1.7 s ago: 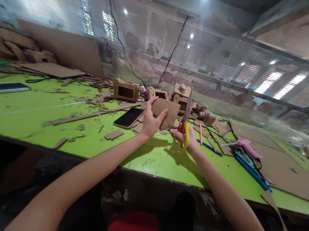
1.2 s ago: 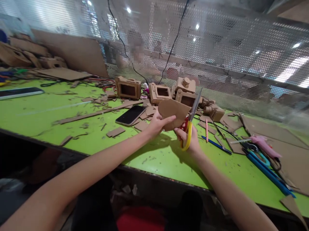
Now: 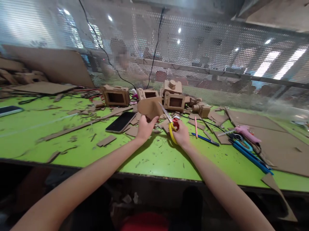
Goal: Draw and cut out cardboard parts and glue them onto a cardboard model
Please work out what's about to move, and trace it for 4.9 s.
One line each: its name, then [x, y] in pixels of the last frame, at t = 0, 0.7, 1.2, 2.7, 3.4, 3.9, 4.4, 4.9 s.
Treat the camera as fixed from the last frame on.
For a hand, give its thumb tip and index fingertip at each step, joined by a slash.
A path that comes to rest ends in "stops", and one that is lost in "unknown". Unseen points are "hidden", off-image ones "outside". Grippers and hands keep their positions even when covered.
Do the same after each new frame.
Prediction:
rounded cardboard piece with drawn circle: [150, 108] [143, 92] [156, 94] [152, 95] [152, 95] [152, 95] [152, 96] [155, 96]
left hand: [160, 115]/[152, 117] [152, 104]/[144, 105] [156, 108]/[151, 111] [154, 108]/[144, 109] [155, 108]/[146, 109] stops
right hand: [169, 129]/[172, 125] [160, 131]/[164, 128] [162, 132]/[165, 127] [164, 130]/[163, 129] [163, 131]/[164, 129] [164, 131]/[164, 129] [163, 132]/[164, 129] [163, 133]/[167, 129]

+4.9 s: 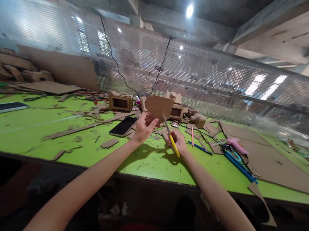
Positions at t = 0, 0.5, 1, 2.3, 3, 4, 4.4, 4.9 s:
rounded cardboard piece with drawn circle: [159, 107] [159, 108] [160, 108] [161, 109] [161, 109] [159, 110] [155, 112] [154, 111]
left hand: [160, 119]/[152, 118] [160, 119]/[152, 118] [160, 120]/[153, 119] [162, 120]/[154, 119] [162, 120]/[154, 119] [160, 119]/[154, 120] [158, 119]/[154, 124] [160, 119]/[154, 127]

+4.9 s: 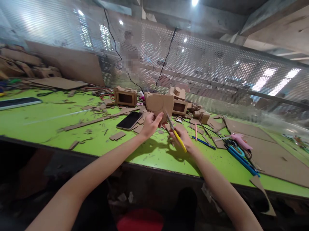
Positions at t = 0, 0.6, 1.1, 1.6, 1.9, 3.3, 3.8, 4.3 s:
rounded cardboard piece with drawn circle: [160, 106] [162, 108] [163, 109] [163, 114] [163, 114] [159, 112] [160, 114] [164, 119]
left hand: [166, 113]/[159, 121] [167, 115]/[163, 123] [168, 117]/[166, 125] [161, 110]/[159, 114] [163, 111]/[160, 115] [160, 107]/[160, 110] [164, 110]/[160, 113] [168, 114]/[165, 119]
right hand: [167, 133]/[169, 134] [169, 133]/[170, 134] [169, 133]/[170, 137] [169, 132]/[170, 136] [169, 132]/[175, 140] [174, 131]/[176, 142] [173, 130]/[174, 137] unknown

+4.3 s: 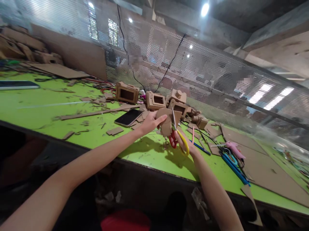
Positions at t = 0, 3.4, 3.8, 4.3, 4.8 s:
scissors with yellow and red handles: hidden hidden [176, 129] [175, 130] [182, 132]
left hand: [168, 115]/[164, 120] [168, 114]/[162, 112] [168, 115]/[163, 113] [169, 116]/[163, 114] [165, 122]/[164, 117]

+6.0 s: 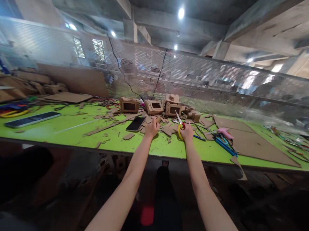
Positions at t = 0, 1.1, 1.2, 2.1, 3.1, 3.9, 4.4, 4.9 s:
scissors with yellow and red handles: [181, 124] [178, 125] [178, 124] [170, 125] [176, 132] [183, 142] stops
rounded cardboard piece with drawn circle: [157, 120] [151, 117] [152, 118] [153, 115] [156, 113] [164, 125] stops
left hand: [158, 123]/[156, 118] [153, 117]/[148, 114] [154, 118]/[149, 114] [154, 116]/[151, 114] [156, 115]/[154, 117] [163, 125]/[161, 126] stops
right hand: [180, 126]/[183, 125] [177, 126]/[180, 127] [176, 126]/[179, 127] [165, 129]/[168, 130] [173, 139]/[178, 140] [181, 148]/[186, 148] stops

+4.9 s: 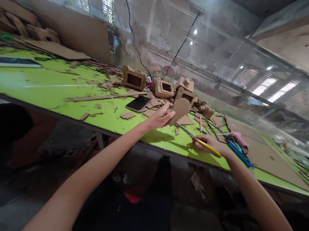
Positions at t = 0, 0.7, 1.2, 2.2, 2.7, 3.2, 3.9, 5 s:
scissors with yellow and red handles: [195, 139] [193, 139] [192, 138] [203, 139] [214, 150] [200, 151] [197, 153] [196, 154]
rounded cardboard piece with drawn circle: [180, 110] [180, 110] [179, 110] [159, 83] [176, 111] [177, 118] [179, 129] [180, 126]
left hand: [178, 113]/[175, 111] [175, 114]/[174, 112] [174, 114]/[174, 111] [156, 89]/[156, 95] [166, 111]/[171, 105] [169, 113]/[172, 111] [173, 122]/[175, 123] [173, 120]/[174, 119]
right hand: [192, 146]/[197, 148] [190, 146]/[195, 148] [188, 144]/[198, 147] [197, 143]/[209, 150] [208, 158]/[206, 156] [197, 160]/[199, 162] [196, 162]/[199, 165] [194, 162]/[199, 167]

